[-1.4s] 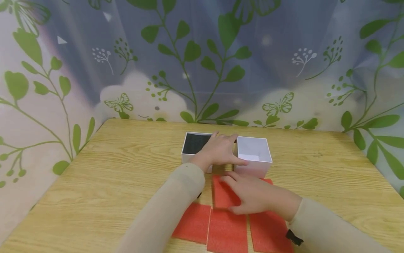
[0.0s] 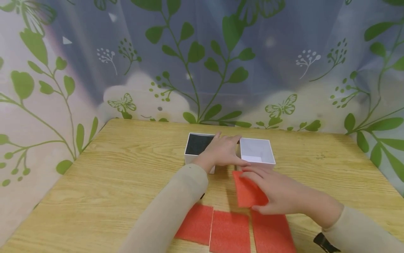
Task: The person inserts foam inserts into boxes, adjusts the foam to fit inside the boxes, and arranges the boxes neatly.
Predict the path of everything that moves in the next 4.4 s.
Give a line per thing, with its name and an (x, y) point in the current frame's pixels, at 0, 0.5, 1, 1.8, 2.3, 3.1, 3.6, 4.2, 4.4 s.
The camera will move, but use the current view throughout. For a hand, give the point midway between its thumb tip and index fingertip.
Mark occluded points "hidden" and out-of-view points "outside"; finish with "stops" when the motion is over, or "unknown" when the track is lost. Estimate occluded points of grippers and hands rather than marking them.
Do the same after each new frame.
red foam square: (250, 190) (255, 185) (258, 175) (258, 163) (259, 160) (257, 152) stops
right hand: (244, 187) (246, 184) (251, 174) (251, 165) (253, 164) (252, 158) stops

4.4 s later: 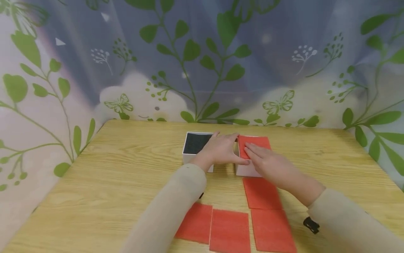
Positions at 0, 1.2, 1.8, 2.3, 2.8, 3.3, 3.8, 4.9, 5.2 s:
right hand: (247, 157) (262, 153) (261, 154) (261, 154) (259, 151) (258, 153) (259, 154) (262, 158) (262, 159)

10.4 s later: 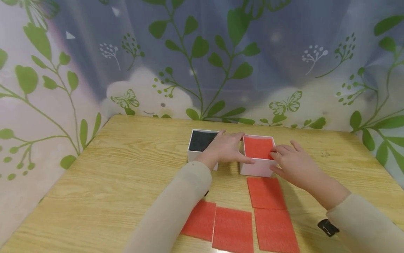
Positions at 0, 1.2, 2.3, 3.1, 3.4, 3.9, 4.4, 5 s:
right hand: (267, 161) (246, 162) (259, 155) (251, 154) (241, 153) (243, 160) (244, 162) (251, 163)

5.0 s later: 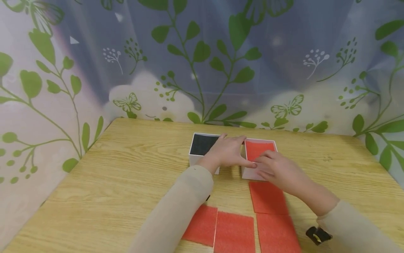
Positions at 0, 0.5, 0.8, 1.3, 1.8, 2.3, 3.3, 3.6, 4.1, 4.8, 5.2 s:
right hand: (253, 166) (258, 165) (258, 165) (256, 168) (257, 173) (255, 177) (244, 201) (240, 209) (232, 227) (226, 236) (226, 235)

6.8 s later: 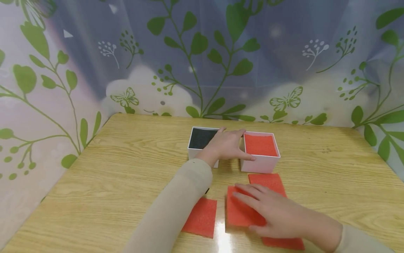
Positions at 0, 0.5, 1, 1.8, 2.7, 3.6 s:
red foam square: (246, 207) (253, 197) (258, 191) (265, 179) (266, 160) (262, 152)
right hand: (237, 206) (245, 197) (250, 191) (257, 178) (259, 160) (258, 161)

